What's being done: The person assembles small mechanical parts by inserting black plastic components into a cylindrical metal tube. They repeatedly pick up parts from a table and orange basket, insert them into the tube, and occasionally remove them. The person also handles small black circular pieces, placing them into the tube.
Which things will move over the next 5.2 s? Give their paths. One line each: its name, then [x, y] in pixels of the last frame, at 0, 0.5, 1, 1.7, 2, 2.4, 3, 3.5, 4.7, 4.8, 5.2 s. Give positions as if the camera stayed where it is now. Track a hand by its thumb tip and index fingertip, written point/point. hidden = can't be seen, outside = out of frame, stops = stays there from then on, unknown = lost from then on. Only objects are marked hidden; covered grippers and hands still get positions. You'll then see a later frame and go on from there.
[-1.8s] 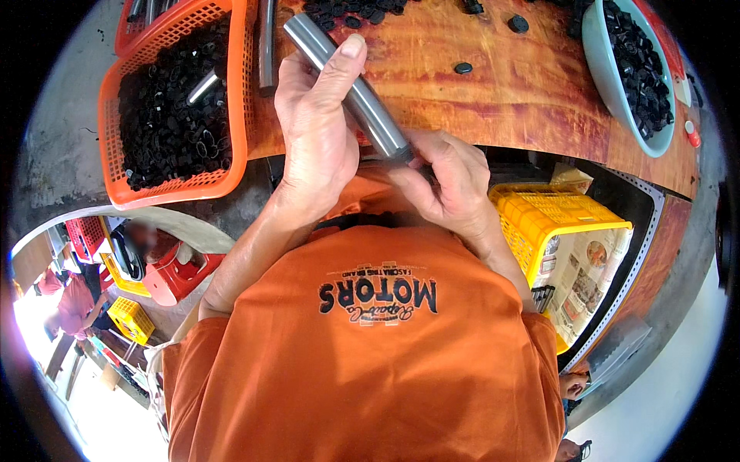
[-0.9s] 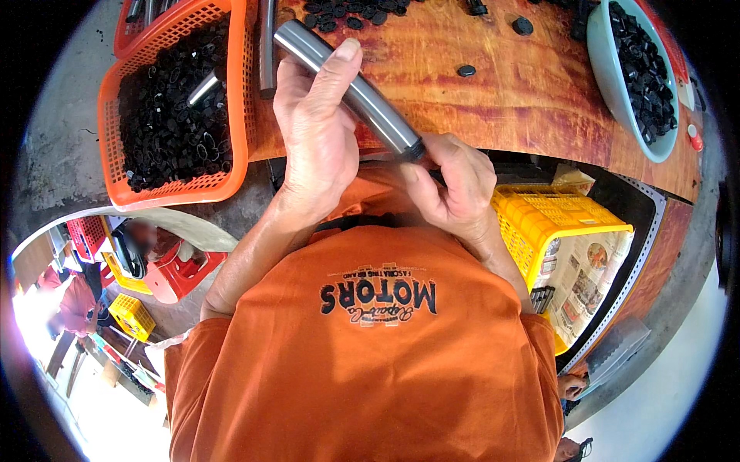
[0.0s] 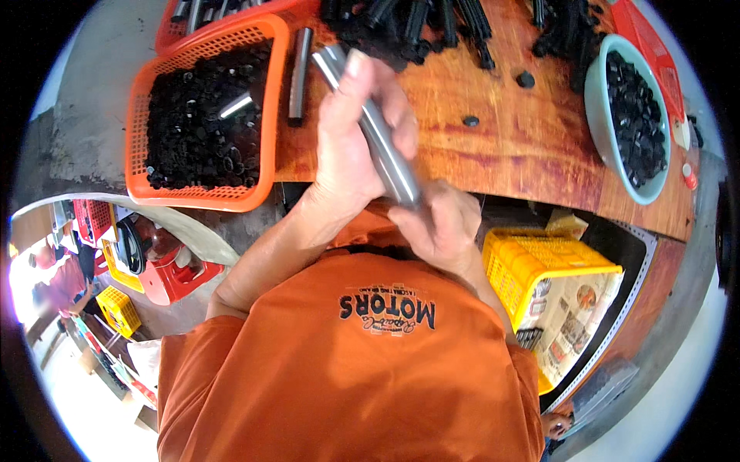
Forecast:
steel tube with black plastic insert: [372, 125] [391, 128] [385, 141] [372, 108] [365, 104] [377, 102] [385, 99] [388, 99] [397, 96] [404, 86] [400, 90]
left hand: [352, 59]/[391, 79] [412, 119]/[422, 94] [413, 137]/[430, 112] [382, 67]/[400, 83] [370, 58]/[382, 72] [376, 45]/[388, 68] [389, 69]/[384, 71] [404, 80]/[389, 73] [402, 51]/[409, 63] [409, 42]/[409, 53] [400, 52]/[407, 59]
right hand: [385, 213]/[414, 194] [396, 204]/[421, 186] [388, 217]/[411, 193] [393, 197]/[414, 184] [406, 178]/[413, 186] [441, 161]/[418, 193] [466, 144]/[429, 182] [470, 148]/[432, 188] [619, 357]/[682, 226] unknown

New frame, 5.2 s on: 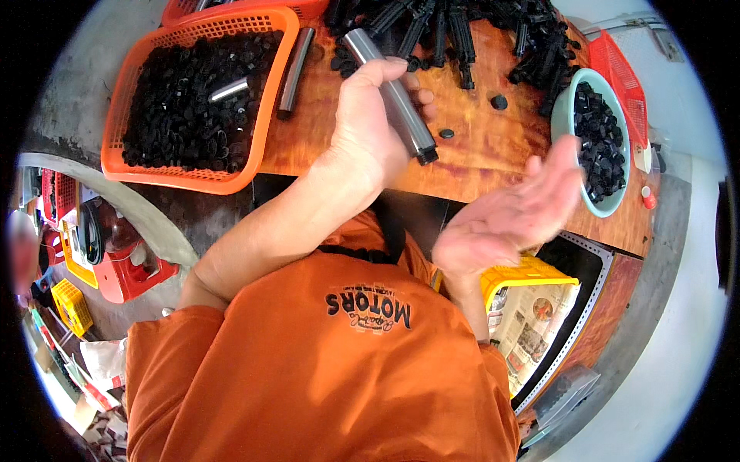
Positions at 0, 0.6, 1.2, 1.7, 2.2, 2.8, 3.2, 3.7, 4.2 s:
steel tube with black plastic insert: [392, 95] [406, 114] [410, 112] [404, 131] [396, 135] [361, 136] [370, 139] [382, 153] [386, 156]
small black round cap: [446, 133] [446, 133] [446, 133] [446, 133] [446, 133] [450, 132] [446, 131] [404, 126] [403, 129]
left hand: [399, 61]/[402, 69] [409, 85]/[414, 96] [416, 79]/[421, 89] [390, 72]/[446, 101] [385, 76]/[440, 99] [346, 87]/[386, 105] [360, 92]/[397, 109] [379, 103]/[407, 119] [385, 106]/[406, 129]
right hand: [524, 270]/[603, 175] [503, 218]/[582, 137] [456, 207]/[528, 115] [478, 159]/[488, 145] [478, 158]/[482, 148] [447, 135]/[456, 129] [448, 133]/[452, 122] [408, 147]/[420, 119] [404, 149]/[416, 127]

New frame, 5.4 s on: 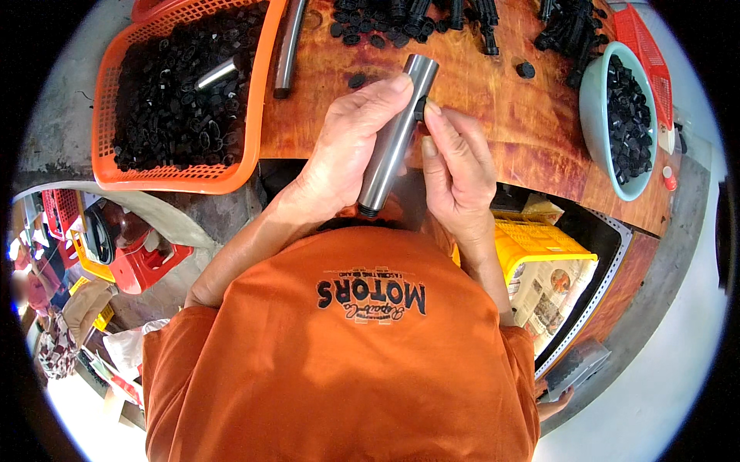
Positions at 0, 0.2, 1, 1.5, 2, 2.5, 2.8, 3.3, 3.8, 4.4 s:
small black round cap: [421, 109] [419, 112] [431, 110] [453, 105] [445, 106] [441, 115] [425, 116] [425, 118] [434, 124] [424, 126]
left hand: [395, 78]/[427, 88] [391, 78]/[425, 90] [395, 84]/[414, 98] [408, 87]/[438, 99] [394, 87]/[432, 92] [400, 88]/[428, 83] [391, 84]/[422, 90] [386, 80]/[417, 96] [394, 81]/[418, 99] [382, 79]/[412, 95]
right hand: [426, 139]/[429, 104] [424, 139]/[426, 105] [418, 138]/[420, 106] [432, 131]/[446, 112] [427, 135]/[442, 112] [422, 130]/[440, 109] [412, 134]/[430, 105] [420, 142]/[421, 98] [411, 149]/[418, 98] [406, 146]/[418, 97]

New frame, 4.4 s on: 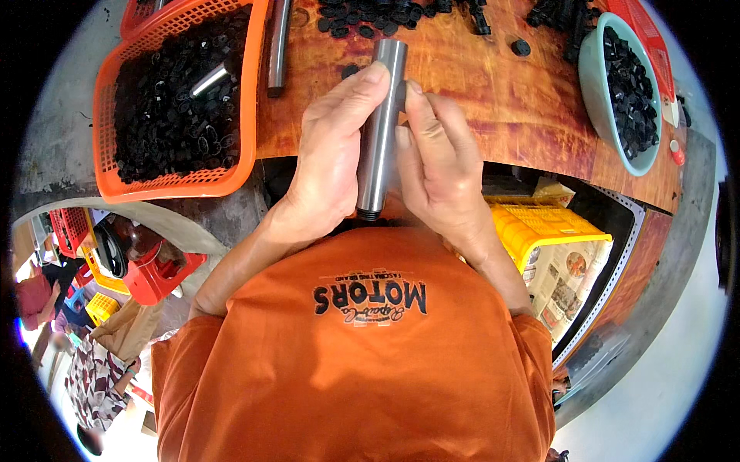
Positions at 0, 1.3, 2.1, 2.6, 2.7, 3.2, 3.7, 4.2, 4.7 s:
steel tube with black plastic insert: [380, 128] [389, 134] [394, 129] [405, 128] [404, 127] [402, 116] [400, 119] [395, 120] [416, 114]
small black round cap: [401, 96] [415, 99] [415, 100] [428, 101] [426, 101] [424, 92] [421, 95] hidden hidden
left hand: [369, 66]/[402, 79] [382, 71]/[410, 89] [386, 73]/[412, 83] [398, 73]/[423, 82] [396, 72]/[421, 82] [399, 63]/[425, 81] [400, 62]/[424, 82] [394, 70]/[414, 78] [412, 76]/[425, 90]
right hand: [403, 132]/[408, 80] [425, 114]/[428, 89] [415, 119]/[423, 94] [425, 120]/[435, 97] [423, 122]/[433, 96] [427, 132]/[429, 92] [426, 132]/[425, 94] [394, 147]/[416, 98] [393, 166]/[442, 102]

